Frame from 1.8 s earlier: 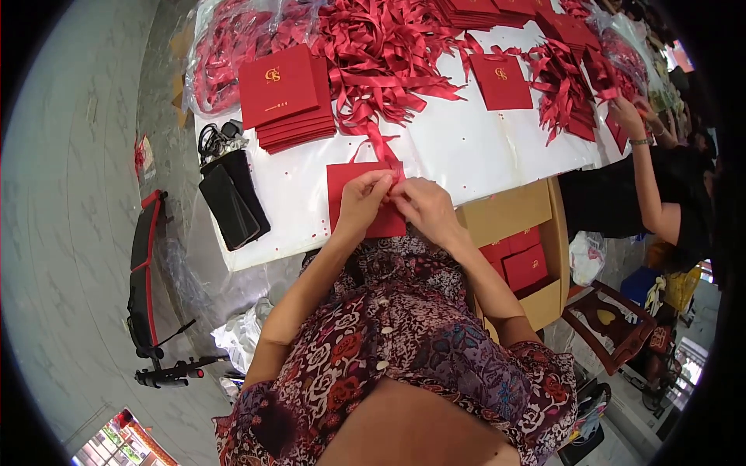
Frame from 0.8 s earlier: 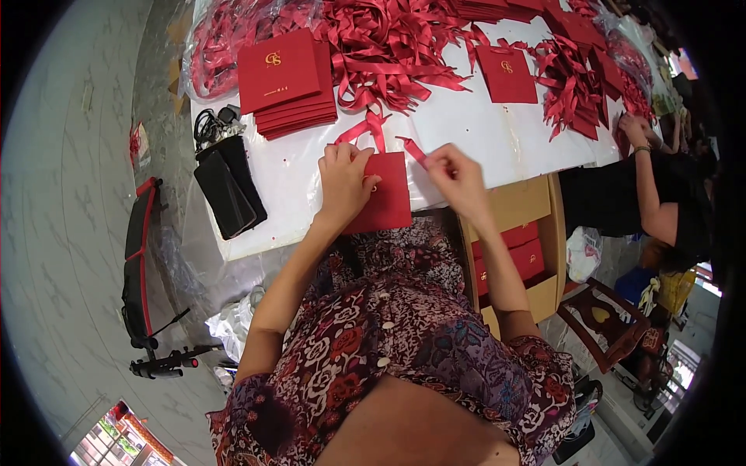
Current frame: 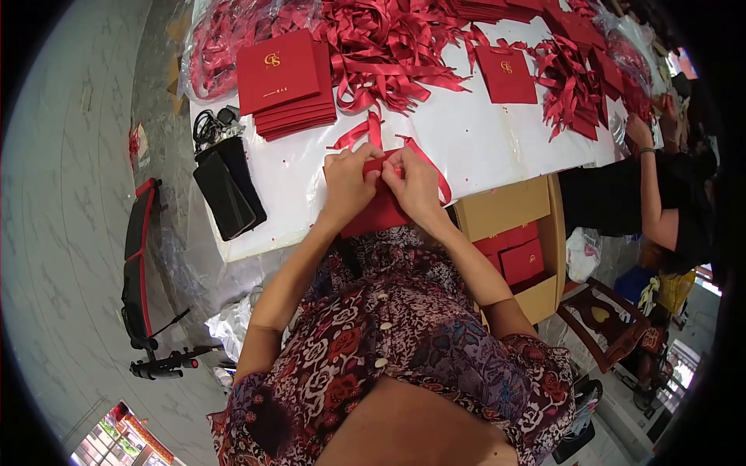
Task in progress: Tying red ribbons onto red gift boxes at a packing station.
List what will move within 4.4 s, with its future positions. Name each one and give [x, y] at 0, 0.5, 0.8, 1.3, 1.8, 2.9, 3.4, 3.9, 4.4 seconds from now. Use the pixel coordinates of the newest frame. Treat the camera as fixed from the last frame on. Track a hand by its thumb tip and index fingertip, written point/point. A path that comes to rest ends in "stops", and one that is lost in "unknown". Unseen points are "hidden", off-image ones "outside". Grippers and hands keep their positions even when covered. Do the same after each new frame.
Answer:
red paper gift bag with gold logo: [373, 196] [368, 194] [365, 190] [368, 190] [368, 193] [367, 188] [373, 193] [381, 194] [397, 185]
red satin ribbon: [438, 177] [415, 179] [422, 192] [412, 185] [410, 170] [385, 188] [394, 155] stops
left hand: [376, 174]/[377, 158] [370, 176]/[375, 161] [373, 171]/[383, 156] [383, 170]/[382, 160] [378, 161]/[372, 154] [357, 176]/[354, 165] [354, 173]/[349, 155] [358, 173]/[357, 160] [357, 169]/[360, 164]
right hand: [385, 165]/[393, 164] [390, 162]/[395, 159] [393, 155]/[396, 157] [383, 149]/[383, 157] [408, 134]/[418, 133] [372, 166]/[370, 169] [368, 165]/[373, 164] [369, 171]/[375, 168] [370, 173]/[377, 170]

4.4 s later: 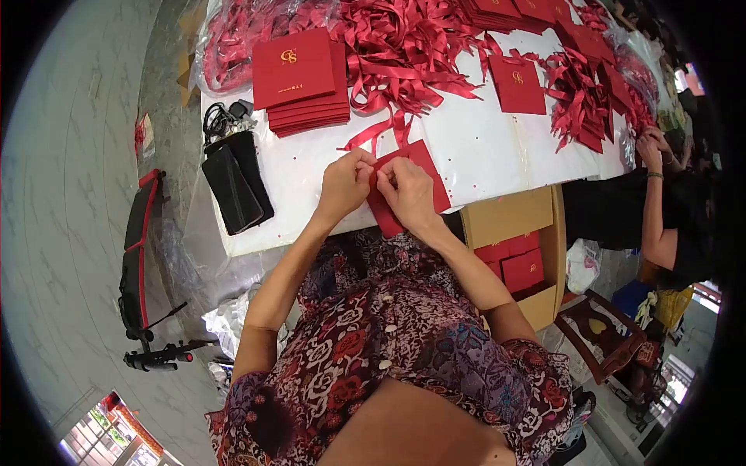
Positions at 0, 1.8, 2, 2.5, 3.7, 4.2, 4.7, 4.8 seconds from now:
red paper gift bag with gold logo: [406, 189] [395, 206] [393, 206] [391, 208] [402, 186] [401, 171] [501, 97] [517, 95]
red satin ribbon: [403, 157] [394, 200] [392, 199] [392, 199] [408, 175] hidden hidden hidden
left hand: [367, 171]/[370, 166] [382, 174]/[376, 168] [374, 163]/[368, 159] [382, 151]/[372, 150] [395, 191]/[386, 159] [393, 173]/[381, 148] [376, 140]/[366, 121] [349, 123]/[343, 100]
right hand: [380, 175]/[387, 173] [394, 128]/[400, 135] [427, 133]/[432, 139] [424, 148]/[431, 150] [420, 111]/[414, 116] [449, 127]/[449, 117] [524, 123]/[527, 115] [539, 113]/[543, 108]

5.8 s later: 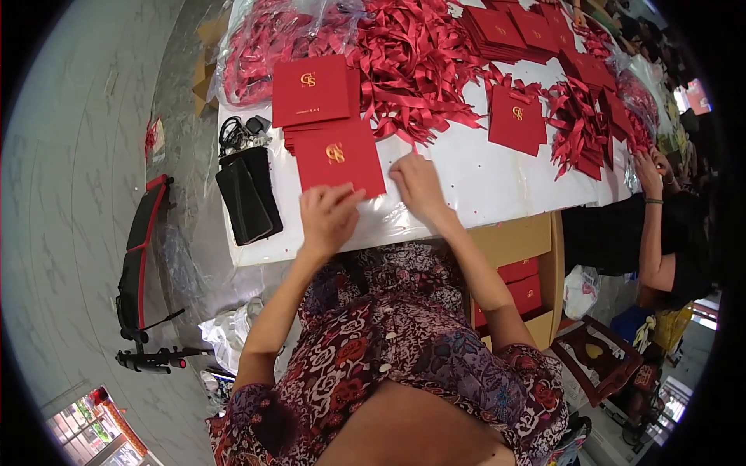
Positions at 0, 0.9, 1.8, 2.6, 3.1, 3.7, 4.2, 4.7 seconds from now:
red paper gift bag with gold logo: [339, 164] [377, 215] [381, 223] [366, 213] [362, 221] [369, 217] [369, 217] [377, 219]
red satin ribbon: [410, 151] [420, 159] [414, 157] [407, 155] [409, 170] [381, 187] [391, 207] [387, 175]
left hand: [350, 208]/[362, 192] [379, 194]/[374, 177] [384, 199]/[386, 186] [389, 199]/[394, 191] [377, 196]/[369, 190] [380, 169]/[387, 176] [385, 201]/[384, 189] [362, 201]/[359, 181]
right hand: [392, 176]/[397, 174] [389, 187]/[396, 181] [392, 193]/[400, 187] [389, 186]/[396, 200] [422, 159]/[431, 174] [388, 214]/[387, 207] [397, 175]/[392, 171] [376, 194]/[382, 193]

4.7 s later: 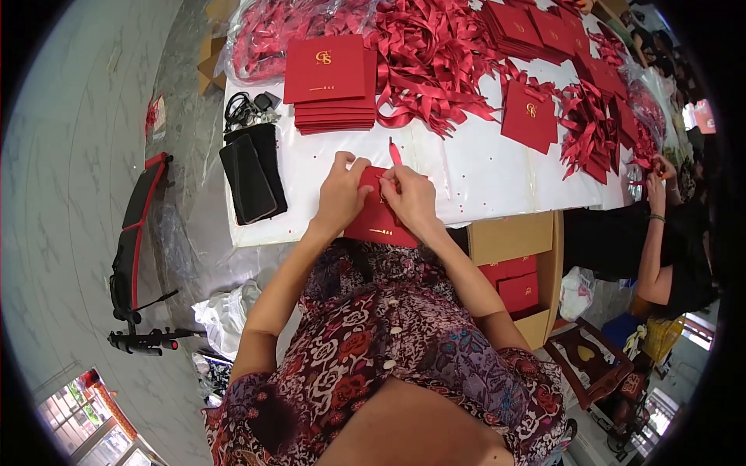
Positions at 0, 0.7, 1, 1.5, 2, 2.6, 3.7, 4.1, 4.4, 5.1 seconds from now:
red paper gift bag with gold logo: [384, 206] [409, 199] [410, 200] [398, 205] [394, 214] [391, 214] [391, 187] [371, 191] [394, 193] [394, 192]
red satin ribbon: [397, 162] [402, 160] [411, 159] [407, 224] [396, 208] [394, 209] [442, 155] [383, 146] [399, 144] [397, 142]
red satin ribbon: hidden hidden hidden hidden hidden hidden hidden [434, 126] [436, 128] [434, 153]
left hand: [369, 187]/[367, 166] [377, 177]/[377, 173] [385, 176]/[384, 169] [390, 183]/[392, 177] [382, 180]/[379, 173] [393, 154]/[388, 152] [384, 203]/[381, 189] [347, 223]/[369, 186] [398, 228]/[410, 192] [428, 185]/[433, 175]
right hand: [384, 181]/[390, 180] [388, 183]/[396, 181] [387, 178]/[393, 173] [396, 171]/[396, 177] [404, 139]/[408, 145] [403, 151]/[406, 152] [464, 129]/[456, 128] [440, 138]/[446, 138] [447, 144]/[451, 146] [432, 180]/[431, 172]

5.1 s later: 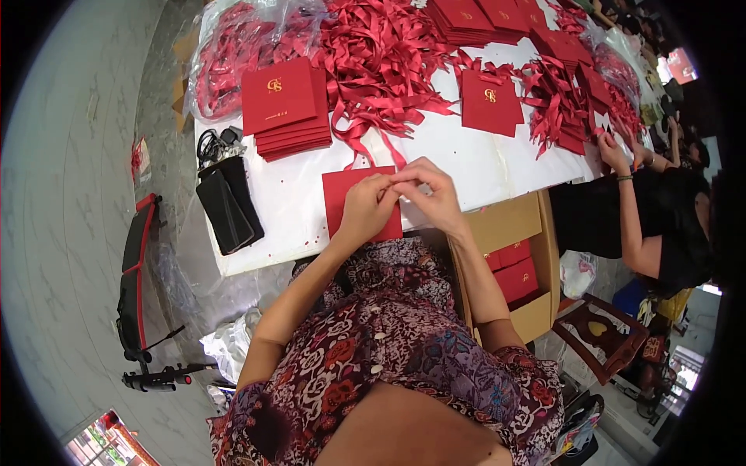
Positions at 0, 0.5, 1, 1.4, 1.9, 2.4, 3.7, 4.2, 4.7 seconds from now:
red satin ribbon: [396, 158] [440, 206] [458, 205] [455, 202] [454, 196] [415, 194] [383, 203] [359, 198] [366, 217]
left hand: [397, 191]/[400, 181] [366, 197]/[362, 168] [372, 195]/[372, 174] [371, 194]/[368, 174] [369, 195]/[369, 177] [378, 190]/[384, 178] [372, 175]/[370, 176] [353, 182]/[366, 180] [360, 196]/[361, 188]
right hand: [398, 186]/[396, 178] [430, 173]/[422, 164] [383, 185]/[390, 182] [378, 181]/[386, 179] [375, 178]/[379, 172] [381, 178]/[388, 184] [399, 186]/[402, 181] [369, 216]/[365, 217] [363, 185]/[362, 182]

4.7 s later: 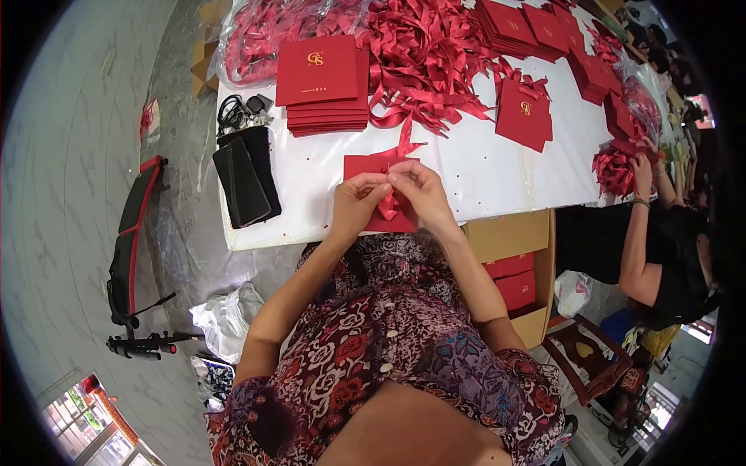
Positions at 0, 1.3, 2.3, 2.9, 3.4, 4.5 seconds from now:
red paper gift bag with gold logo: [380, 195] [395, 199] [397, 202] [390, 203] [392, 211] [419, 192]
red satin ribbon: [389, 207] [387, 166] [404, 186] [415, 203] [405, 201] [437, 188]
left hand: [386, 185]/[388, 178] [368, 172]/[368, 166] [380, 179]/[376, 172] [381, 176]/[385, 169] [369, 171]/[369, 162] [414, 187]/[405, 153]
right hand: [392, 175]/[389, 172] [382, 182]/[386, 179] [400, 165]/[403, 159] [379, 164]/[376, 169] [420, 126]/[419, 131] [450, 123]/[447, 127]

